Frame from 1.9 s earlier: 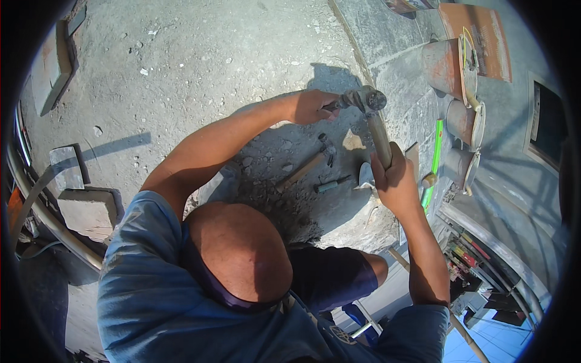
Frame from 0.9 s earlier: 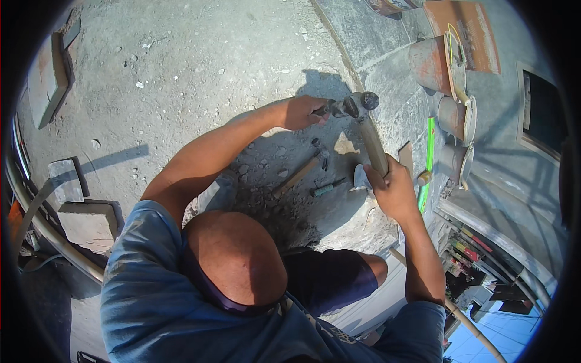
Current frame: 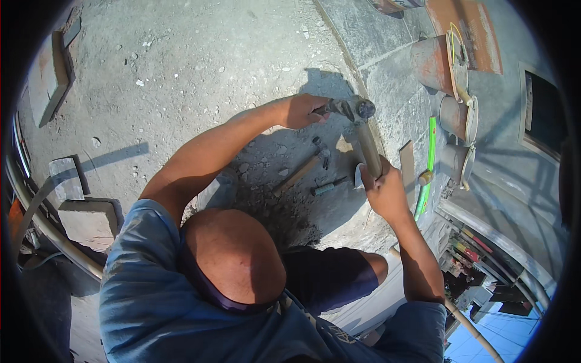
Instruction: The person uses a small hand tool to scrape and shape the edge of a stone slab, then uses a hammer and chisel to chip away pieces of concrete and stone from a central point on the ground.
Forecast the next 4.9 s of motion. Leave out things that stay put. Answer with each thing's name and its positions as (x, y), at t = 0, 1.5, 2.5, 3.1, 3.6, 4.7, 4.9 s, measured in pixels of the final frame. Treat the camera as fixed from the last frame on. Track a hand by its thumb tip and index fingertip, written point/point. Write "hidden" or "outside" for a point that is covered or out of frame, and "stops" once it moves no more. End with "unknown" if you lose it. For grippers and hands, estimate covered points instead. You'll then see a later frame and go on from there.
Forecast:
large ball-peen hammer with wooden handle: (367, 141) (347, 152) (289, 139) (323, 211) (330, 218) stops
steel chisel: (322, 110) (306, 107) (273, 88) (278, 84) (290, 119) (279, 192) (269, 201)
small claw hammer with wooden handle: (301, 171) (301, 171) (301, 171) (301, 171) (301, 171) (343, 180) (357, 213)
left hand: (319, 118)/(320, 117) (308, 122)/(307, 119) (301, 111)/(296, 107) (277, 95)/(287, 89) (282, 109)/(300, 107) (273, 188)/(289, 184) (254, 199)/(268, 200)
right hand: (467, 160)/(451, 154) (331, 158)/(327, 166) (282, 152)/(279, 159) (324, 229)/(329, 228) (293, 175)/(297, 175) (316, 186)/(318, 186) (340, 220)/(344, 218)

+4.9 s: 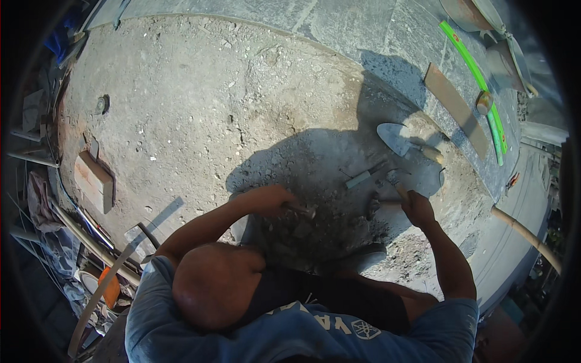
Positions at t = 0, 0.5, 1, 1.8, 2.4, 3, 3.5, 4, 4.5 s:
steel chisel: (298, 209) (239, 161) (211, 167) (167, 205) (177, 217) (282, 229) (331, 208) (322, 181) (328, 139)
small claw hammer with wooden handle: (401, 191) (416, 197) stops
pointed masonry trowel: (401, 142) (401, 142) (326, 88) (345, 134) (359, 154) (366, 132) (389, 130) (385, 150) (440, 167)
left hand: (279, 211)/(296, 208) (253, 173)/(254, 171) (231, 166)/(232, 168) (185, 200)/(189, 200) (196, 212)/(198, 212) (283, 235)/(278, 230) (326, 214)/(321, 203) (318, 190)/(314, 176) (338, 147)/(341, 141)
right hand: (403, 202)/(408, 198) (424, 156)/(427, 140) (361, 121)/(359, 103) (373, 172)/(372, 159) (391, 187)/(388, 175) (384, 169)/(388, 152) (398, 163)/(403, 154) (398, 183)/(399, 164) (441, 199)/(445, 188)

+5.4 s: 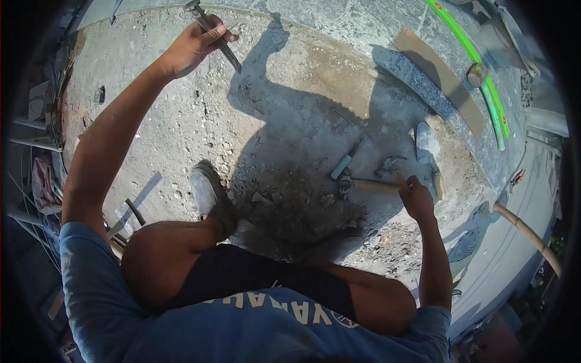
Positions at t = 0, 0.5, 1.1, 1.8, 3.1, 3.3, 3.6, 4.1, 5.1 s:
large ball-peen hammer with wooden handle: (370, 186) (376, 194) hidden hidden hidden hidden hidden hidden (273, 18)
steel chisel: (218, 38) (228, 31) (237, 27) (235, 27) (237, 36) (251, 26) (248, 31) (244, 30) (242, 30)
left hand: (221, 27)/(225, 34) (237, 28)/(241, 29) (245, 28)/(247, 33) (243, 35)/(245, 37) (243, 44)/(243, 42) (254, 36)/(254, 33) (252, 40)/(254, 35) (250, 40)/(250, 39) (250, 35)/(250, 35)
right hand: (402, 197)/(410, 185) (386, 204)/(389, 193) unknown

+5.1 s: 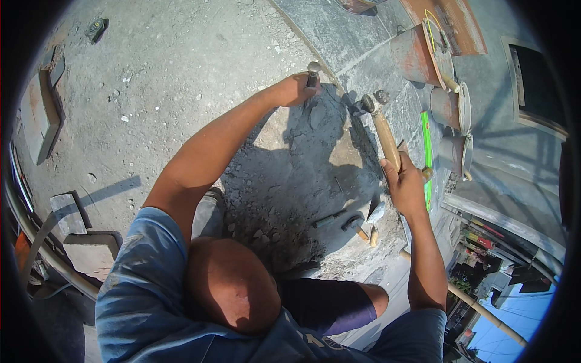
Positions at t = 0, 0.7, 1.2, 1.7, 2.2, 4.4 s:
large ball-peen hammer with wooden handle: (386, 138) (483, 172) (387, 120) (438, 137) (483, 166) (370, 127)
steel chisel: (311, 82) (306, 89) (322, 98) (323, 99) (317, 97) (317, 95)
left hand: (319, 94)/(313, 90) (307, 104)/(308, 99) (321, 115)/(319, 104) (321, 113)/(314, 103) stops
right hand: (385, 160)/(392, 162) (466, 195)/(460, 193) (384, 156)/(399, 150) (404, 157)/(411, 154) (433, 163)/(434, 158) (370, 160)/(381, 155)

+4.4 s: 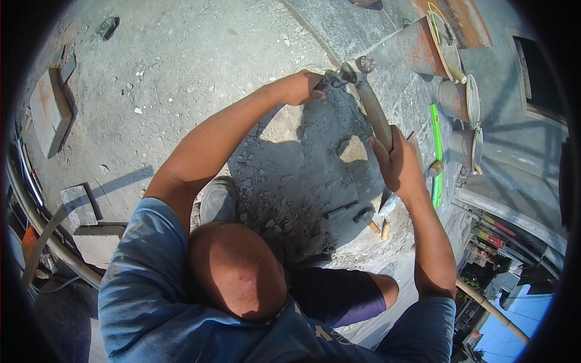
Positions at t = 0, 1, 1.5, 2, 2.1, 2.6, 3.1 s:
large ball-peen hammer with wooden handle: (375, 111) (544, 139) (367, 103) (358, 112) (383, 84) (366, 105) (537, 177)
steel chisel: (322, 84) (309, 84) (311, 91) (307, 86) (298, 87) (297, 89) (305, 72)
left hand: (325, 100)/(319, 92) (310, 97)/(305, 92) (309, 102)/(301, 94) (309, 99)/(306, 92) (301, 97)/(298, 90) (301, 97)/(298, 90) (316, 89)/(317, 86)
right hand: (376, 142)/(387, 138) (524, 134)/(511, 131) (372, 138)/(384, 134) (363, 146)/(376, 139) (392, 126)/(400, 121) (373, 136)/(386, 129) (508, 176)/(502, 169)

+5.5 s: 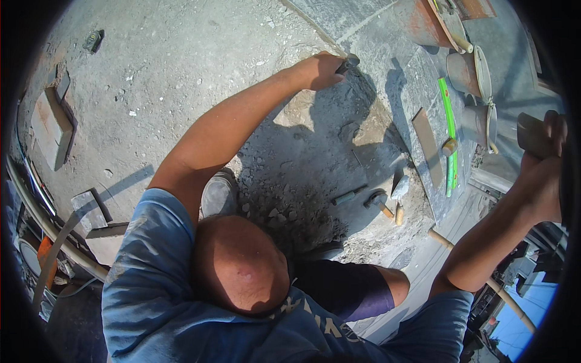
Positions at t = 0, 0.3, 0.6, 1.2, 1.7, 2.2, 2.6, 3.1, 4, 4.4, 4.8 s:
large ball-peen hammer with wooden handle: (545, 138) (443, 86) (528, 120) (480, 103) (530, 115) hidden hidden hidden (417, 82) (467, 165) (465, 193)
steel chisel: (343, 67) (334, 69) (333, 69) (341, 72) (333, 70) (331, 68) (335, 68) (334, 69) (324, 65) (291, 64) (330, 72)
left hand: (343, 78)/(336, 72) (335, 79)/(330, 73) (339, 81)/(334, 74) (342, 84)/(336, 76) (341, 82)/(335, 75) (338, 80)/(333, 74) (336, 80)/(332, 74) (334, 80)/(330, 74) (328, 75)/(324, 70) (296, 61)/(296, 60) (335, 83)/(334, 77)

